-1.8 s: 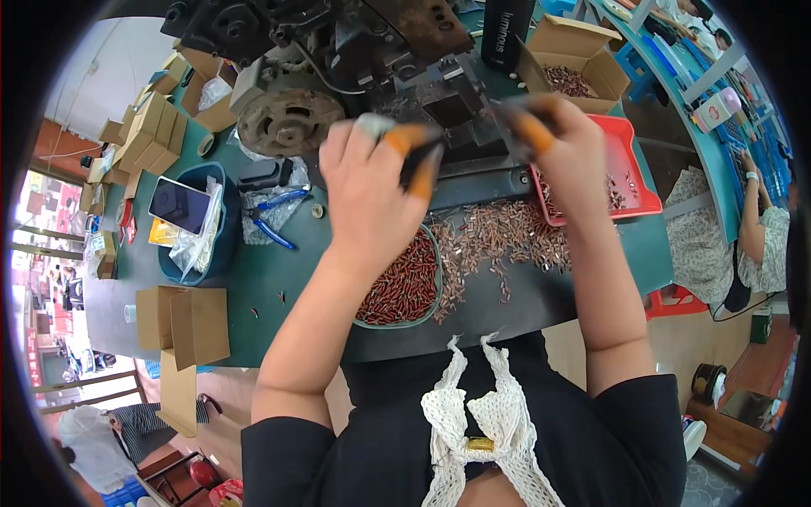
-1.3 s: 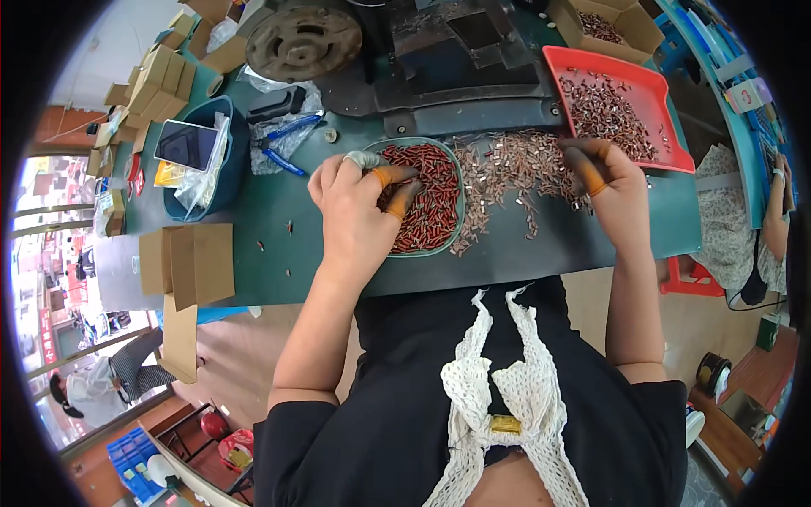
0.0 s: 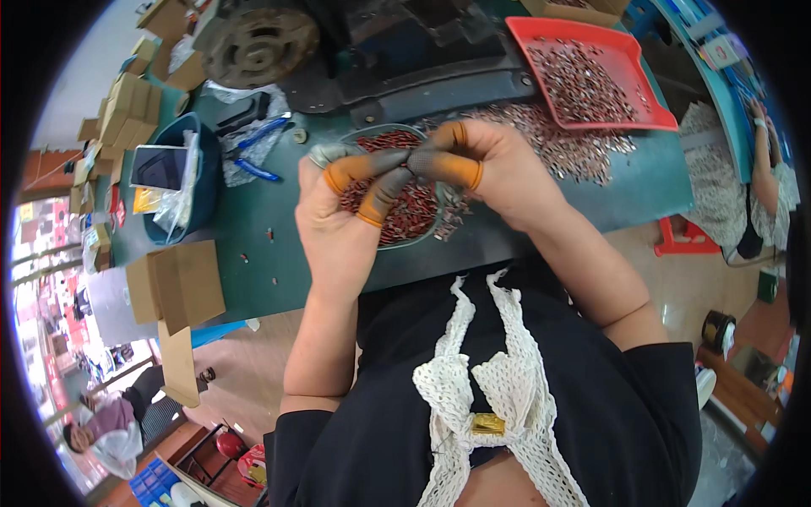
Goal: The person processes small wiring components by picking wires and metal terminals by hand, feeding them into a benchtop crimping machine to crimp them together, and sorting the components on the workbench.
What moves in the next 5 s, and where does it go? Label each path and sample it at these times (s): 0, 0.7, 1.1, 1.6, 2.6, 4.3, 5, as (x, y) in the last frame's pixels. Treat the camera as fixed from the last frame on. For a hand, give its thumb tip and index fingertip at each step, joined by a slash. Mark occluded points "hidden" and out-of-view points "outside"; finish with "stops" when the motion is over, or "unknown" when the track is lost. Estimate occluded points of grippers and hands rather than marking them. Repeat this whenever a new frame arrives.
small red cylindrical component: (408, 162) (444, 191) (458, 196) (476, 194) hidden outside outside
left hand: (405, 182)/(392, 158) (444, 209)/(428, 190) (456, 213)/(441, 194) (475, 208)/(460, 192) (483, 178)/(467, 159) outside outside
right hand: (419, 163)/(419, 163) (550, 192)/(547, 178) (542, 194)/(544, 180) (559, 181)/(558, 168) (492, 142)/(484, 132) outside outside

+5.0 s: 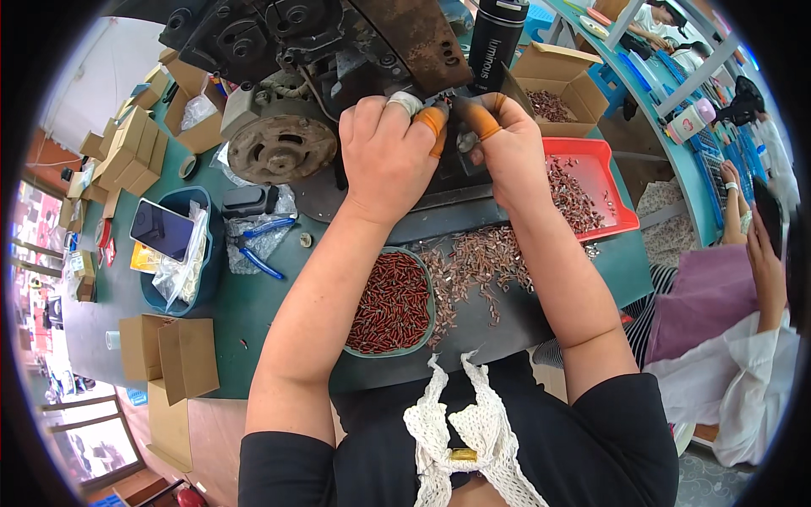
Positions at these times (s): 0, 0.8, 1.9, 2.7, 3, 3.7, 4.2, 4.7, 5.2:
small red cylindrical component: (445, 101) (423, 113) hidden hidden hidden hidden hidden hidden hidden
small red cylindrical component: hidden hidden hidden (378, 275) (391, 277) (419, 289) (433, 296) (478, 284) (398, 292)
left hand: (433, 126)/(429, 123) (411, 140)/(412, 128) (380, 286)/(380, 272) (367, 285)/(363, 271) (383, 290)/(374, 274) (407, 297)/(400, 283) (422, 314)/(417, 301) (472, 295)/(464, 277) (391, 311)/(379, 285)
right hand: (460, 103)/(460, 105) (435, 122)/(444, 113) (536, 226)/(538, 216) (393, 276)/(387, 270) (401, 276)/(395, 281) (425, 299)/(424, 291) (440, 301)/(439, 299) (554, 286)/(534, 267) (515, 306)/(514, 293)

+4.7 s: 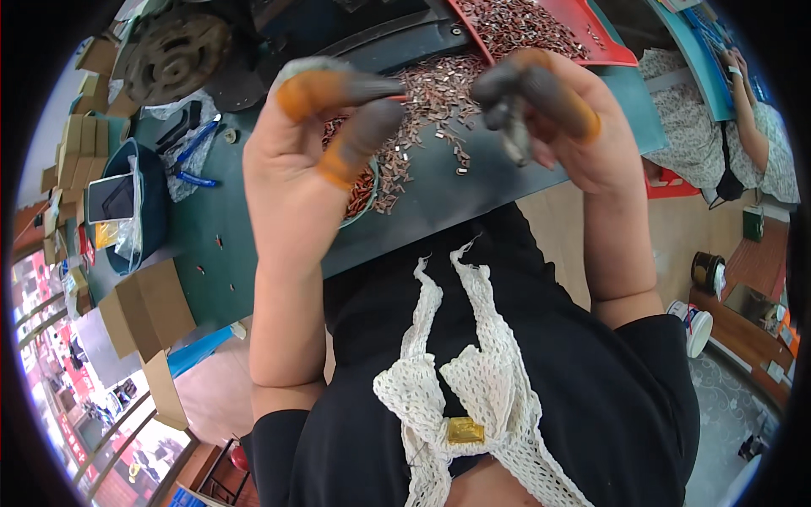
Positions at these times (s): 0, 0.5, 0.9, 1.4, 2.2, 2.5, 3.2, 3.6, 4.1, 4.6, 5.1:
small red cylindrical component: (397, 98) (308, 146) (328, 149) (381, 156) hidden hidden hidden hidden hidden outside outside
left hand: (393, 116)/(372, 91) (302, 171)/(283, 145) (326, 175)/(303, 151) (378, 174)/(359, 152) (391, 163)/(376, 149) (388, 181)/(373, 166) (387, 201)/(369, 192) (362, 185)/(333, 175) (331, 177)/(309, 154) outside outside
right hand: (522, 88)/(488, 72) (493, 152)/(488, 135) (491, 188)/(486, 168) (498, 209)/(503, 195) (430, 134)/(419, 128) (411, 135)/(392, 123) (411, 161)/(389, 148) (403, 169)/(393, 136) (368, 171)/(376, 145) outside outside

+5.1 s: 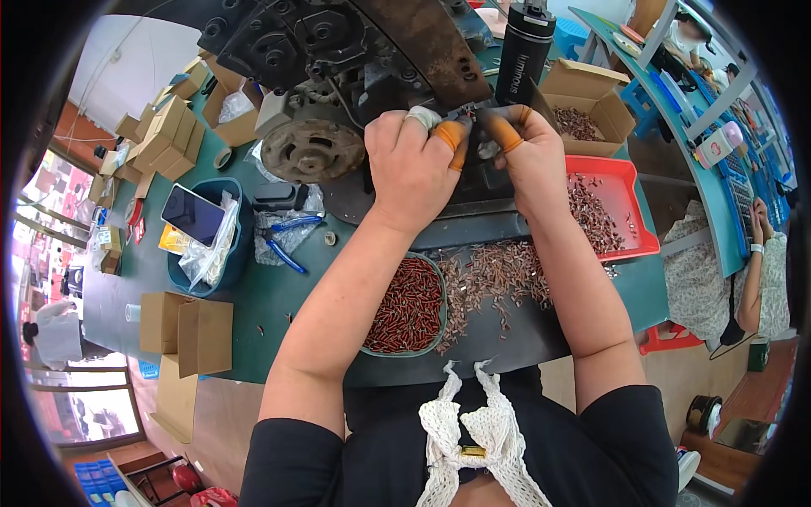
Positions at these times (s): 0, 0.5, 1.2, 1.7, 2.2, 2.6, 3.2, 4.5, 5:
small red cylindrical component: hidden hidden hidden hidden (397, 272) hidden hidden hidden (480, 285)
thin metal feed strip: hidden hidden hidden hidden hidden hidden hidden (90, 121) (142, 121)
left hand: (455, 142)/(450, 136) (459, 138)/(456, 130) (458, 138)/(453, 129) (412, 304)/(404, 272) (393, 284)/(389, 274) (361, 282)/(354, 273) unknown
right hand: (484, 117)/(484, 115) (485, 115)/(486, 114) (475, 120)/(478, 112) (605, 214)/(605, 197) (488, 273)/(486, 258) (384, 285)/(381, 279) (391, 284)/(392, 283) (419, 359)/(416, 347) (485, 297)/(481, 286)

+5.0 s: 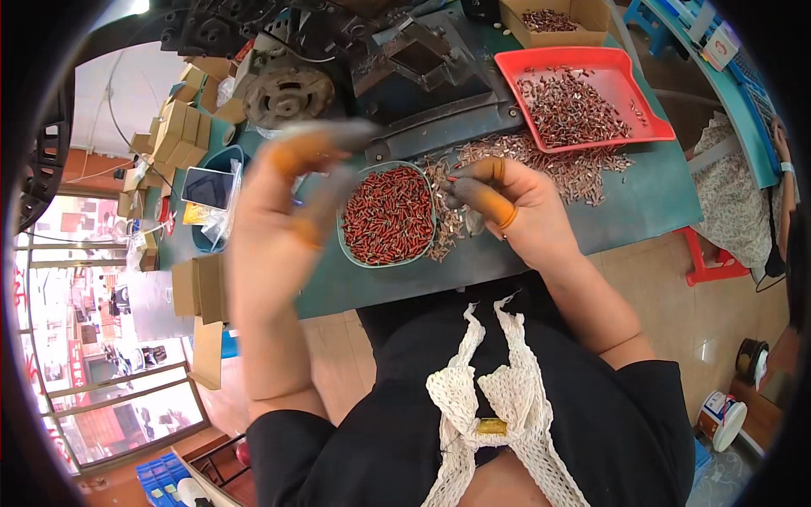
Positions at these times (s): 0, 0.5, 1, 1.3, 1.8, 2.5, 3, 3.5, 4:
small red cylindrical component: (450, 179) (450, 210) (436, 229) (423, 237) (423, 238) (421, 227) (410, 228) (411, 229) (420, 161)
left hand: (338, 178)/(342, 134) (445, 225)/(437, 201) (436, 246)/(419, 229) (425, 253)/(408, 236) (422, 251)/(405, 238) (422, 239)/(408, 229) (413, 241)/(398, 229) (410, 242)/(396, 229) (411, 177)/(400, 164)
right hand: (457, 190)/(454, 181) (461, 215)/(458, 209) (527, 245)/(523, 228) (517, 226)/(519, 206) (479, 220)/(478, 204) (513, 196)/(507, 179) (567, 255)/(562, 238) (562, 231)/(560, 218) (539, 139)/(541, 131)

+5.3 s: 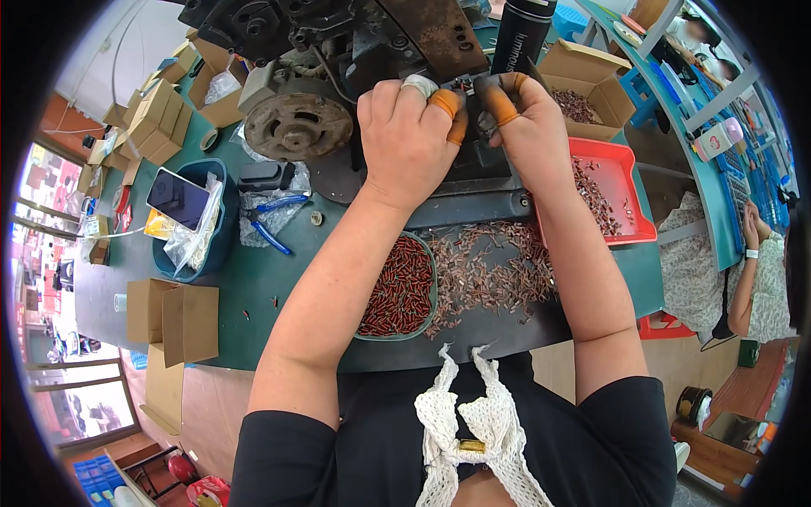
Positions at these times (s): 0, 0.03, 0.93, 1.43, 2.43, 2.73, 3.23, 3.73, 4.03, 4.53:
small red cylindrical component: hidden hidden hidden hidden hidden (404, 262) (412, 286) (445, 326) (444, 320) (453, 312)
left hand: (454, 112)/(449, 101) (454, 112)/(449, 101) (448, 109)/(442, 103) (440, 116)/(441, 105) (412, 277)/(404, 254) (396, 274)/(392, 260) (405, 297)/(392, 279) (439, 330)/(431, 319) (440, 329)/(428, 317) (448, 322)/(436, 310)
right hand: (480, 91)/(483, 88) (481, 90)/(483, 87) (470, 87)/(471, 82) (458, 102)/(467, 93) (458, 272)/(458, 255) (461, 271)/(461, 256) (419, 285)/(418, 285) (495, 333)/(498, 321) (537, 320)/(542, 306) (544, 303)/(549, 298)

